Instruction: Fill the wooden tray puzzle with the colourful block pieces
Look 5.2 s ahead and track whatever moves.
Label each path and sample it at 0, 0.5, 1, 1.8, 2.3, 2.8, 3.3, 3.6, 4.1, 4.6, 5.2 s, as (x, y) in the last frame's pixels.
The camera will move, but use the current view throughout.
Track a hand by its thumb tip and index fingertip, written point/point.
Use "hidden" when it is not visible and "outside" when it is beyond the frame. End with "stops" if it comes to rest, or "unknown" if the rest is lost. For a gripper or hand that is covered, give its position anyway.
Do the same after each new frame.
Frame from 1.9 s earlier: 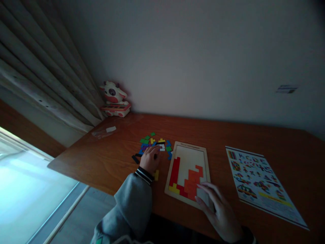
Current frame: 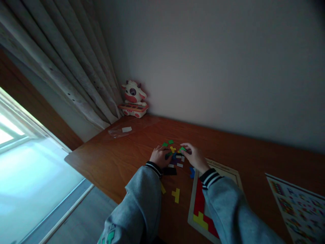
green square block: (183, 150) (171, 142) (172, 142) (169, 142) (172, 145) (178, 147) (199, 152) (251, 188) (271, 228) (270, 225) (277, 228)
green square block: (171, 142) (171, 143) (171, 145) (168, 145) (171, 147) (176, 151) (195, 155) (238, 183) (256, 216) (269, 228) (277, 233)
bunch of green blocks: (168, 155) (167, 153) (167, 153) (165, 150) (164, 149) (158, 143) (158, 144) (158, 144) (197, 185) (189, 189) (190, 192)
left hand: (172, 155)/(173, 152) (171, 153)/(171, 149) (170, 153)/(171, 150) (168, 152)/(167, 151) (167, 152)/(167, 150) (161, 143)/(160, 141) (159, 142)/(160, 143) (161, 144)/(159, 143) (198, 187)/(200, 183) (192, 192)/(194, 188) (194, 196)/(195, 191)
right hand: (181, 150)/(180, 147) (170, 143)/(168, 140) (169, 146)/(170, 144) (165, 143)/(166, 140) (167, 145)/(167, 143) (175, 149)/(173, 148) (195, 154)/(192, 153) (242, 187)/(237, 181) (262, 224)/(254, 211) (262, 221)/(257, 207) (265, 221)/(263, 210)

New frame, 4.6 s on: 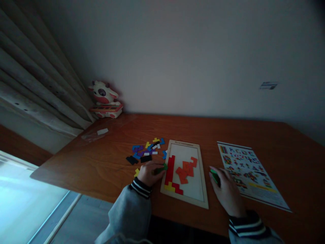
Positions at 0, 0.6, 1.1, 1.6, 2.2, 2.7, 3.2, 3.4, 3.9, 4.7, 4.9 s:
orange notched block: (182, 176) (182, 176) (182, 176) (182, 176) (182, 176) (182, 176) (183, 181) stops
left hand: (164, 171)/(164, 167) (165, 173)/(166, 169) (158, 168)/(158, 166) (160, 169)/(161, 167) (181, 200)/(183, 190) (182, 203)/(184, 190) (182, 202)/(184, 187) (182, 202)/(184, 187) (182, 203)/(184, 188) (181, 201)/(184, 188) (180, 197)/(182, 187)
right hand: (211, 175)/(210, 167) (211, 174)/(213, 168) (196, 190)/(189, 182) (190, 195)/(183, 187) (193, 190)/(184, 182) (184, 174)/(180, 168) (194, 178)/(192, 175) (193, 176)/(191, 170) (194, 177)/(190, 173) (190, 179)/(187, 175) (189, 180)/(187, 176)

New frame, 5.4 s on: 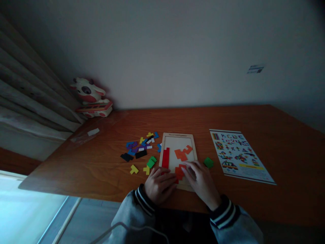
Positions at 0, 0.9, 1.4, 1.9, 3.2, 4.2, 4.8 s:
left hand: (175, 185)/(178, 180) (179, 168)/(180, 159) (178, 169)/(179, 159) (178, 170)/(178, 158) (177, 169)/(178, 158) (181, 170)/(180, 160) (180, 171)/(181, 161)

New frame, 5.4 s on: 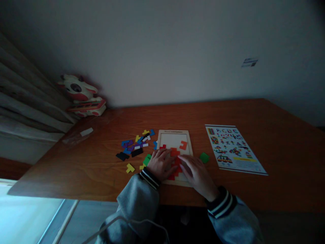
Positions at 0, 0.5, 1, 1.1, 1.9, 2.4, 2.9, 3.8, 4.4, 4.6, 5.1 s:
green square block: (204, 157) (204, 157) (204, 157) (204, 157) (204, 157) (204, 157) (204, 157) (204, 157) (202, 160) (197, 161) (164, 166)
left hand: (177, 167)/(177, 156) (173, 168)/(174, 160) (173, 170)/(175, 163) (173, 170)/(175, 163) (174, 172)/(176, 163) (176, 172)/(176, 163) (176, 173)/(177, 165) (177, 175)/(178, 166) (158, 177)/(162, 172) (159, 176)/(163, 172) (161, 178)/(164, 172)
right hand: (182, 166)/(178, 157) (184, 165)/(180, 156) (183, 166)/(179, 157) (183, 165)/(179, 157) (184, 167)/(174, 159) (186, 159)/(178, 153) (185, 155)/(179, 151) (184, 157)/(180, 153) (204, 165)/(202, 158) (199, 166)/(196, 159) (169, 171)/(164, 166)

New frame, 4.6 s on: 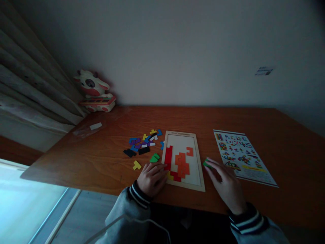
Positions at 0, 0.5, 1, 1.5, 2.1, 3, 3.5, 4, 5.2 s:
green square block: (206, 164) (172, 166) stops
black bar block: (132, 152) (132, 152) (132, 152) (132, 152) (132, 152) (129, 153) (157, 159) (173, 157) (172, 159)
left hand: (165, 176)/(169, 172) (167, 178)/(171, 172) (170, 180)/(173, 173) (175, 184)/(178, 175) (174, 182)/(177, 174) (132, 156)/(128, 149) (156, 163)/(158, 153) (173, 164)/(176, 156) (170, 163)/(174, 159)
right hand: (206, 170)/(204, 162) (175, 171)/(170, 166) (180, 174)/(173, 167) (186, 177)/(180, 172) (183, 176)/(178, 168) (186, 175)/(182, 167) (187, 173)/(184, 166) (182, 176)/(176, 166) (180, 178)/(175, 170)

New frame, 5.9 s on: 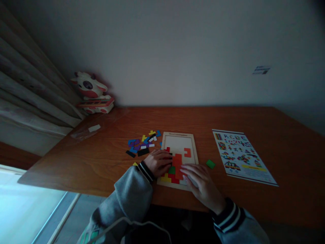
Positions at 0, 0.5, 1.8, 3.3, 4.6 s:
left hand: (170, 166)/(174, 163) (172, 172)/(174, 167) (163, 159)/(167, 156) (174, 173)/(177, 165) (177, 176)/(181, 171)
right hand: (185, 177)/(179, 170) (184, 182)/(179, 175) (211, 175)/(207, 166) (192, 165)/(189, 157) (194, 159)/(184, 151)

